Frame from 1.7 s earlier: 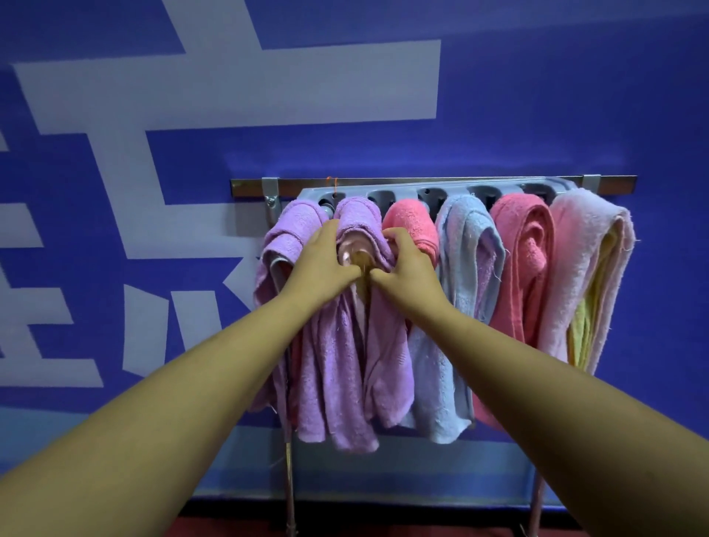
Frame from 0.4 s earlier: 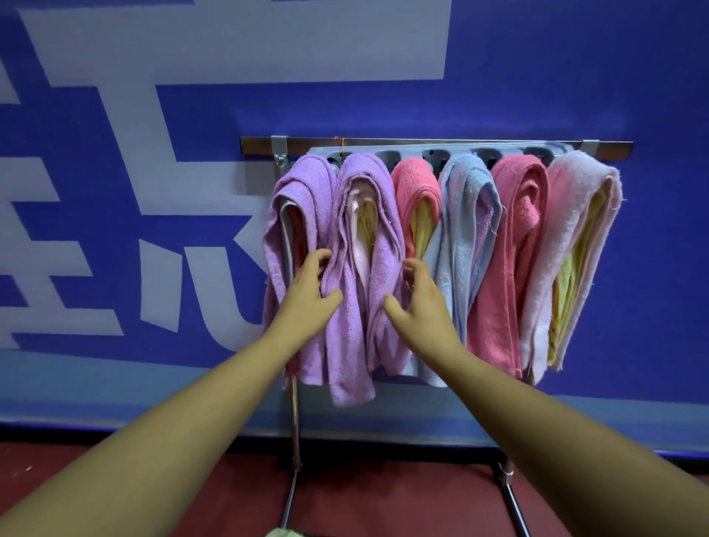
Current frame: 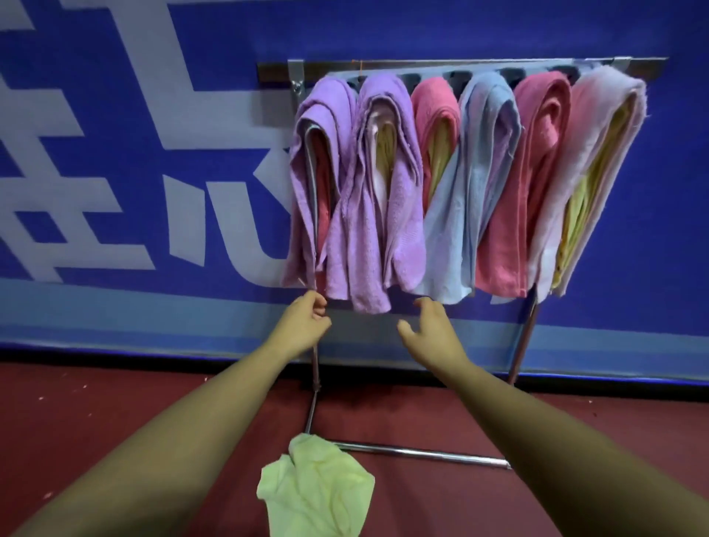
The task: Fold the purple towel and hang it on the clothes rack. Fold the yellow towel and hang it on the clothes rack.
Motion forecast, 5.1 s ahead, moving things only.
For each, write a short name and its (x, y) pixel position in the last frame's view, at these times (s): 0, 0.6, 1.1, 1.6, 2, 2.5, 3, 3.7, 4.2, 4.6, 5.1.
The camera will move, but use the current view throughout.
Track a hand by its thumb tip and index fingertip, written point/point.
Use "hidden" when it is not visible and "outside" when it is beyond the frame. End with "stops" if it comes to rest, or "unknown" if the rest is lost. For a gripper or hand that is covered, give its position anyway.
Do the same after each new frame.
yellow towel: (317, 489) (317, 489) (321, 487) (332, 478) (385, 417) (415, 452) (405, 457) (392, 459) (392, 446) (369, 467) (367, 462)
left hand: (325, 323)/(324, 312) (314, 437)/(311, 431) (308, 501)/(321, 473) (334, 455)/(330, 446) (364, 388)/(355, 383) (390, 373)/(396, 374) (397, 428)/(383, 389) (367, 396)/(361, 396) (373, 405)/(369, 395) (389, 383)/(382, 384) (390, 406)/(372, 406)
right hand: (402, 324)/(415, 308) (373, 429)/(385, 420) (355, 491)/(355, 468) (374, 470)/(380, 466) (403, 392)/(406, 392) (443, 409)/(424, 380) (420, 386)/(420, 369) (449, 389)/(447, 374) (428, 362)/(420, 368) (403, 389)/(398, 384) (421, 369)/(421, 375)

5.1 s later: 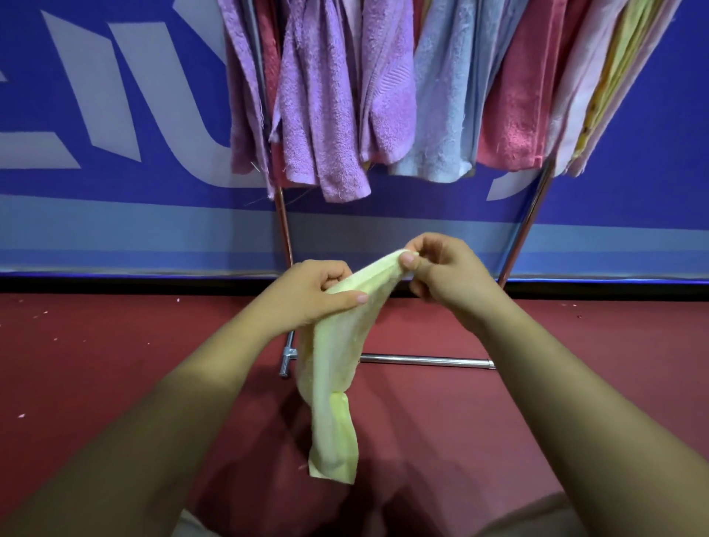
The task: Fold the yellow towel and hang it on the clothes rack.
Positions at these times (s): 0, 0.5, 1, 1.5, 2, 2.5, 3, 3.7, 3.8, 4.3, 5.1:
yellow towel: (336, 357) (361, 342) (358, 354) (366, 341) (367, 336) (429, 174) (452, 207) (529, 254) (538, 254) (470, 240) (512, 222)
left hand: (368, 298)/(347, 300) (324, 285)/(319, 293) (355, 275)/(357, 278) (339, 290)/(324, 298) (329, 248)/(329, 247) outside outside outside outside outside outside
right hand: (406, 256)/(407, 261) (463, 245)/(462, 243) (360, 275)/(365, 281) (404, 246)/(406, 257) (444, 245)/(441, 239) outside outside outside outside outside outside

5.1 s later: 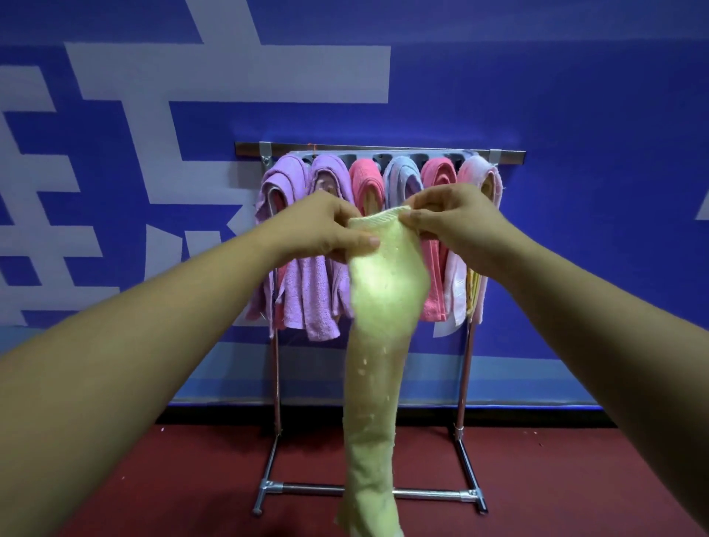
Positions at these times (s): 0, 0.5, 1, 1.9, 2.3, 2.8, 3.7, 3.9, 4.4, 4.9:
yellow towel: (377, 360) (372, 360) (370, 364) (355, 375) (367, 380) (400, 310) (421, 241) (415, 222) (394, 219) (393, 232)
left hand: (380, 236)/(369, 240) (374, 221)/(374, 221) (370, 303)/(373, 293) (380, 291)/(384, 289) (387, 293)/(394, 288) (372, 262)/(385, 267) (402, 205)/(404, 212) (406, 183)/(405, 188) (398, 146)/(396, 143) (393, 160)/(389, 155)
right hand: (404, 212)/(398, 214) (401, 217)/(394, 217) (395, 212)/(393, 214) (408, 301)/(409, 308) (384, 279)/(388, 297) (432, 272)/(441, 277) (436, 202)/(442, 210) (436, 180)/(438, 189) (421, 144)/(433, 152) (424, 170)/(420, 176)

